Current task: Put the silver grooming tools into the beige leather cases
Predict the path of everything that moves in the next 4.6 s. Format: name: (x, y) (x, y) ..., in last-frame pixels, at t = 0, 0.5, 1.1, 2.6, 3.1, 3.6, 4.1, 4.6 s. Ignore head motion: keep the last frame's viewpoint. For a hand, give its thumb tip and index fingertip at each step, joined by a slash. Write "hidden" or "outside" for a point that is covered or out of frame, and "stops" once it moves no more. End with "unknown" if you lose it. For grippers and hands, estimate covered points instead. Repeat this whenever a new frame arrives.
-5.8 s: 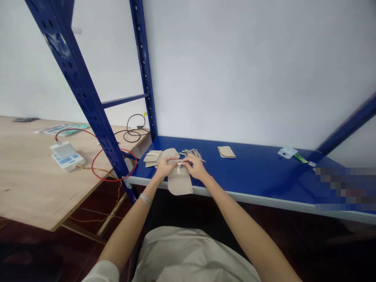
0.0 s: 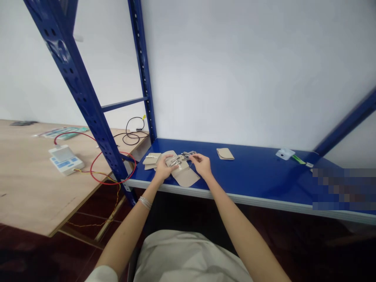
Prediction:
slim silver grooming tool: (189, 157) (189, 159) (184, 163) (187, 158) (184, 163) (183, 164) (187, 157) (187, 157)
right hand: (190, 156)/(190, 157) (187, 159)/(192, 157) (184, 162)/(188, 163) (190, 157)/(192, 156) (185, 161)/(190, 159) stops

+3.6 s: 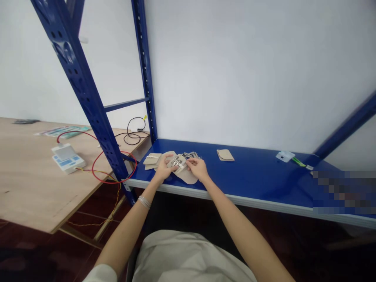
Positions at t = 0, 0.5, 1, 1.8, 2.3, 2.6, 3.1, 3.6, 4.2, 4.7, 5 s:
silver grooming tool: (177, 162) (174, 159) (175, 161) (176, 163) (177, 167) (179, 167) (179, 170) (179, 170) (180, 169) hidden hidden
slim silver grooming tool: (183, 164) (187, 158) (188, 158) hidden hidden hidden hidden hidden hidden hidden hidden
left hand: (179, 167)/(173, 156) (175, 164)/(171, 152) (177, 166)/(175, 155) (176, 163)/(174, 155) (175, 158)/(174, 161) (178, 161)/(179, 162) (179, 163)/(180, 162) (178, 164)/(180, 162) (176, 163)/(179, 161) (181, 165)/(181, 164) (181, 168)/(181, 166)
right hand: (187, 161)/(186, 161) (188, 162)/(187, 157) (188, 160)/(186, 158) (188, 162)/(186, 161) (191, 162)/(188, 160) (191, 163)/(188, 160) (190, 163)/(189, 160) (190, 163)/(188, 161) (189, 161)/(188, 160) (182, 168)/(182, 162) (182, 166)/(181, 165)

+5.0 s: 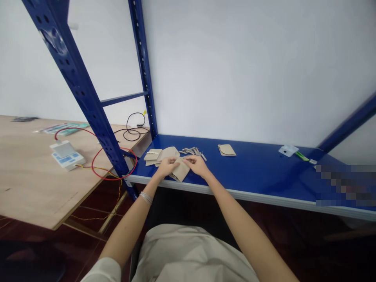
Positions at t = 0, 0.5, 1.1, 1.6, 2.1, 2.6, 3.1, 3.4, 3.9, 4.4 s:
beige leather case: (180, 170) (180, 171) (182, 173) (182, 173) (186, 169) (192, 157) (221, 159) (226, 159) (236, 161) (236, 161)
left hand: (182, 163)/(182, 161) (182, 162)/(182, 164) (184, 163)/(184, 165) (183, 163)/(184, 165) (184, 163)/(184, 163) (183, 159)/(181, 161) (172, 156)/(171, 154) (166, 159)/(164, 151) (163, 153)/(160, 151) (158, 156)/(153, 146)
right hand: (183, 161)/(183, 161) (184, 162)/(183, 163) (185, 162)/(183, 164) (185, 162)/(184, 163) (189, 158)/(187, 156) (195, 154)/(198, 150) (223, 155)/(229, 149) (206, 152)/(207, 149) (217, 151)/(216, 152) (198, 150)/(200, 151)

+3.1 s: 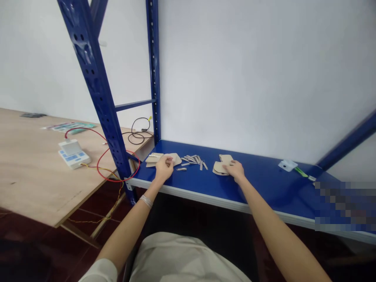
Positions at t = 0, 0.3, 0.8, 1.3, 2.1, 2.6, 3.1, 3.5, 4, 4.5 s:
beige leather case: (222, 168) (228, 169) (237, 172) stops
beige leather case: (163, 158) (166, 159) (170, 161) (170, 161) (175, 168) (181, 169) (181, 170) (181, 172) (181, 170) (180, 167)
silver nail clipper: hidden hidden hidden hidden (201, 157) (198, 155) (193, 158) (181, 158) stops
left hand: (175, 162)/(174, 160) (168, 165)/(167, 157) (165, 158)/(163, 156) (161, 161)/(157, 151) (171, 155)/(170, 155) (178, 162)/(175, 159) unknown
right hand: (224, 165)/(230, 159) (208, 160)/(209, 157) (218, 160)/(218, 161) (200, 158)/(201, 159) (206, 159)/(203, 158) (203, 157)/(200, 156) (195, 159)/(194, 158) (180, 160)/(182, 161) (183, 160)/(185, 163) (185, 160)/(187, 161)

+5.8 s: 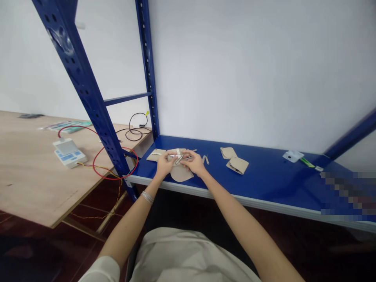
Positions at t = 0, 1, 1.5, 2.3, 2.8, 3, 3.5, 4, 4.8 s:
beige leather case: (180, 164) (178, 162) (178, 162) (178, 165) (178, 168) (178, 168) (181, 170) stops
small silver grooming tool: hidden hidden (203, 157) (209, 150) (190, 153) (187, 157) (185, 160) (184, 163) (182, 163)
right hand: (180, 161)/(182, 153) (199, 153)/(198, 152) (205, 155)/(204, 154) (211, 147)/(212, 146) (192, 154)/(194, 151) (187, 159)/(189, 156) (186, 159)/(184, 158) (184, 160)/(183, 160) (183, 160)/(182, 160)

